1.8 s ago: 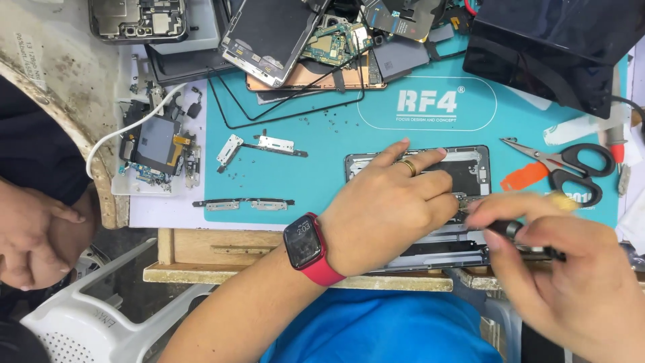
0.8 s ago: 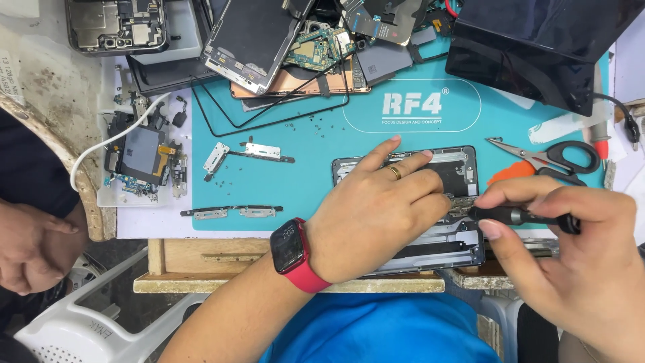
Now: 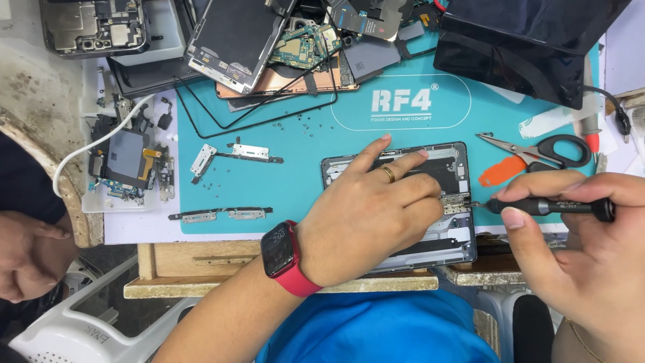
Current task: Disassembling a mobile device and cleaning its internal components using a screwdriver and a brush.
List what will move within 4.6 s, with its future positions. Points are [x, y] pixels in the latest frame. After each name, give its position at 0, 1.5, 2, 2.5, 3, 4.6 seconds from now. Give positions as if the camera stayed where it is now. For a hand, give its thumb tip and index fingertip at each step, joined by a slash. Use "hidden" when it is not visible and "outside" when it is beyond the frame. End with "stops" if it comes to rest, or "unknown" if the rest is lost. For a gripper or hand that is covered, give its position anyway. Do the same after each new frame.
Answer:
black precision screwdriver: [539, 207] [515, 209] [522, 204] [523, 206] [548, 202] [621, 221]
left hand: [429, 206]/[426, 214] [421, 212]/[430, 217] [427, 213]/[432, 216] [433, 212]/[435, 206] [419, 200]/[437, 204] [309, 120]/[344, 116]
right hand: [516, 212]/[574, 199] [474, 225]/[534, 223] [490, 220]/[552, 190] [493, 226]/[554, 197] [530, 216]/[578, 197] [636, 234]/[614, 208]

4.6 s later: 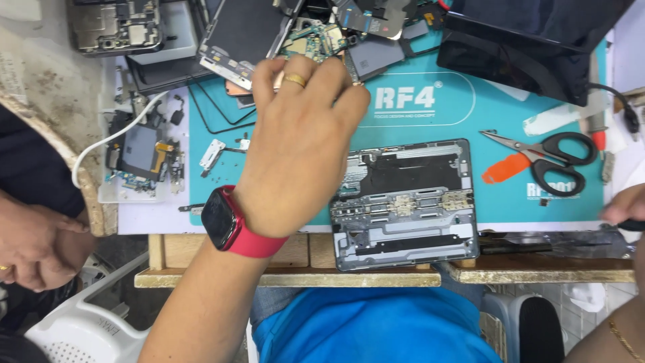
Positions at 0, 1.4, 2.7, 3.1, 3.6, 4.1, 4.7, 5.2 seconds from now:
black precision screwdriver: [631, 224] [512, 202] [634, 225] [506, 295] [396, 241] [435, 246] [453, 245] [454, 247]
metal tweezers: hidden hidden hidden outside hidden hidden [510, 207] [515, 200]
left hand: [312, 118]/[347, 115] [420, 205]/[458, 210] [434, 224]/[460, 212] [481, 311]/[502, 217] [381, 244]/[382, 235] [415, 202]/[417, 214] [440, 208]/[445, 214] [439, 205]/[442, 214]
right hand: outside/[624, 211] [491, 205]/[491, 201] outside [519, 303]/[485, 271] outside [636, 229]/[625, 199] [513, 213]/[507, 211] [513, 208]/[506, 212]

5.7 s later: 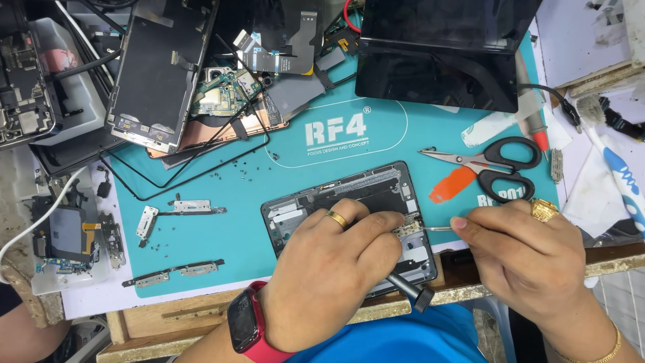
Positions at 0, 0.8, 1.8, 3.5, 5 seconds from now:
black precision screwdriver: [401, 284] [400, 283] [401, 284] [383, 305] [507, 258]
left hand: [382, 237]/[386, 249] [385, 236]/[385, 248] [383, 238]/[387, 248] [395, 331]/[380, 271] [416, 299]/[408, 221]
right hand: [464, 221]/[458, 228] [477, 211]/[455, 217] [470, 215]/[458, 217] [592, 255]/[590, 219] [527, 273]/[526, 252]

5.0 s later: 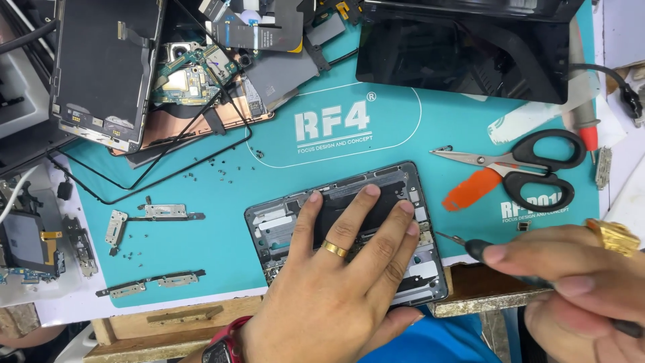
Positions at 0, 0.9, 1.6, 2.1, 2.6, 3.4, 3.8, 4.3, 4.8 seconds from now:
black precision screwdriver: [534, 275] [478, 228] [456, 232] [456, 239] [527, 257] [454, 214] [456, 189] [452, 188] [571, 278]
left hand: [423, 317]/[418, 230] [419, 325]/[416, 234] [418, 324]/[414, 236] [418, 324]/[415, 237] [422, 319]/[418, 252] [346, 306]/[342, 304] [370, 303]/[353, 294] [366, 308]/[354, 296] [357, 308]/[347, 304]
right hand: [556, 292]/[561, 276] [457, 256]/[530, 242] [469, 270]/[463, 224] [484, 260]/[467, 227] [544, 285]/[512, 247] [446, 229]/[436, 195] [441, 200]/[449, 188] [442, 201]/[457, 192] [553, 279]/[534, 260]

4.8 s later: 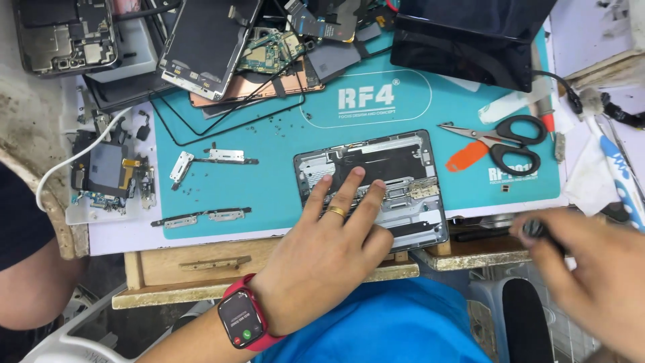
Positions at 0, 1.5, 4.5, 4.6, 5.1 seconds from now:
black precision screwdriver: [544, 234] outside hidden [530, 261] [462, 210]
opened foldable phone chassis: [372, 196] [378, 204] [387, 180] [383, 180] [379, 189]
wooden drawer: [489, 252] [563, 295] [446, 236] stops
small metal hinge module: [423, 189] [423, 189] [423, 189] [423, 189] [434, 196]
left hand: [377, 246]/[369, 242] [327, 264]/[319, 267] [387, 197]/[381, 199] [390, 206]/[386, 213] [384, 223]/[382, 226]
right hand: [531, 235]/[515, 224] outside [535, 261]/[515, 232] [506, 237]/[490, 214] [459, 208]/[450, 183]

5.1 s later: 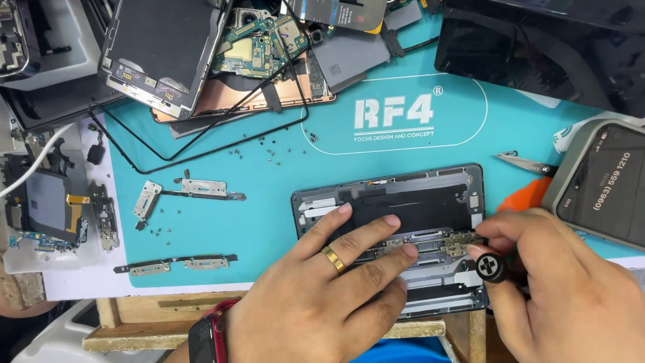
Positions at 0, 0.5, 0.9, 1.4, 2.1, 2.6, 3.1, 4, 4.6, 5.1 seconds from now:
black precision screwdriver: [498, 266] [486, 272] [479, 293] [466, 298] [596, 338] [566, 331] [586, 327] [572, 326] [576, 323] [576, 320]
opened foldable phone chassis: [393, 247] [392, 255] [391, 255] [393, 256] [391, 261] [390, 257] [392, 256] [386, 258] [399, 263] [399, 263]
small metal hinge module: [463, 244] [457, 259] [454, 257] [453, 254] [521, 321] [503, 322] [523, 313] [511, 313] [517, 311] [519, 309]
left hand: [397, 301]/[394, 300] [395, 303]/[390, 306] [394, 303]/[391, 306] [399, 305]/[395, 308] [393, 306]/[394, 308] [394, 314]/[383, 304] [378, 301]/[355, 316] [376, 295]/[354, 309] [320, 161]/[337, 150] [321, 139]/[333, 125]
right hand: [494, 263]/[485, 227] [496, 274]/[477, 242] [458, 314]/[471, 240] [483, 278]/[467, 241] [573, 274]/[554, 247] [514, 326]/[497, 285] [535, 324]/[526, 289] [525, 327]/[518, 296] [532, 327]/[527, 289] [534, 322]/[527, 287]

